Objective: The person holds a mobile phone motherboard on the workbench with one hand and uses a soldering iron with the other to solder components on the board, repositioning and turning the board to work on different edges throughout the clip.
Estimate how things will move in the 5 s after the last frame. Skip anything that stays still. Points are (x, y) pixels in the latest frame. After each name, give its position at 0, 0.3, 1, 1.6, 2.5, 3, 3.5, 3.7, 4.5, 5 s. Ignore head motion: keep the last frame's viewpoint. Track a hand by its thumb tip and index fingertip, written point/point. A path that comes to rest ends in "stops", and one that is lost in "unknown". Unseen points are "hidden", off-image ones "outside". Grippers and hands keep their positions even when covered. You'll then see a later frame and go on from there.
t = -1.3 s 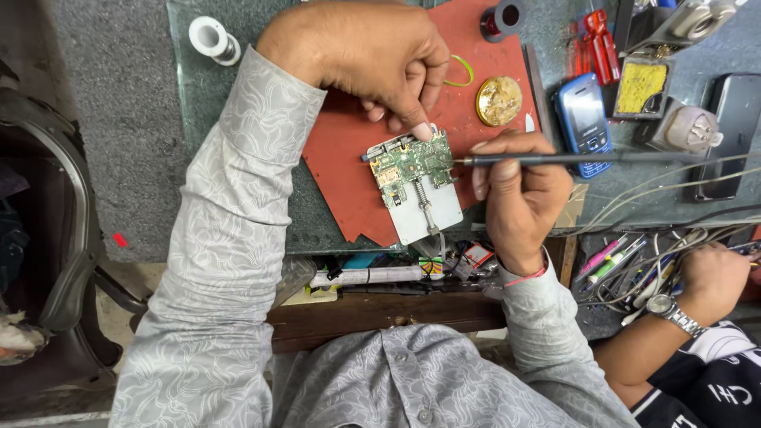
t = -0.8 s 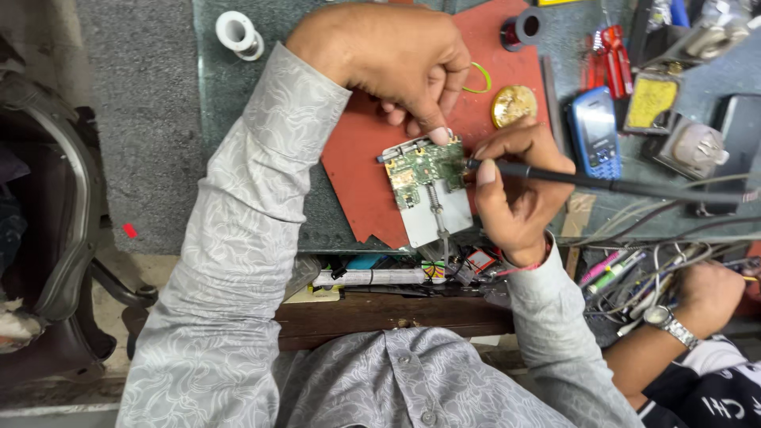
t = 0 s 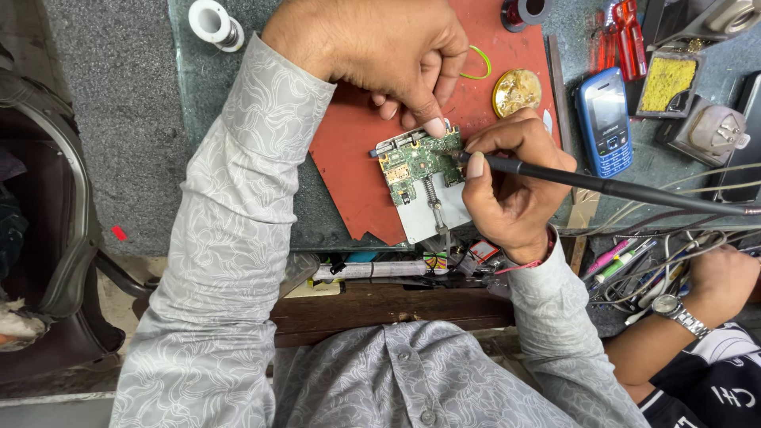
black soldering iron: (585, 182) (582, 180) (580, 179) (576, 181) (577, 186) (568, 213) (529, 237) stops
right hand: (477, 154)/(482, 151) (476, 155)/(482, 151) (476, 155)/(482, 151) (471, 156)/(477, 152) (467, 157)/(477, 153) (484, 155)/(497, 168) (462, 175)/(479, 182) stops

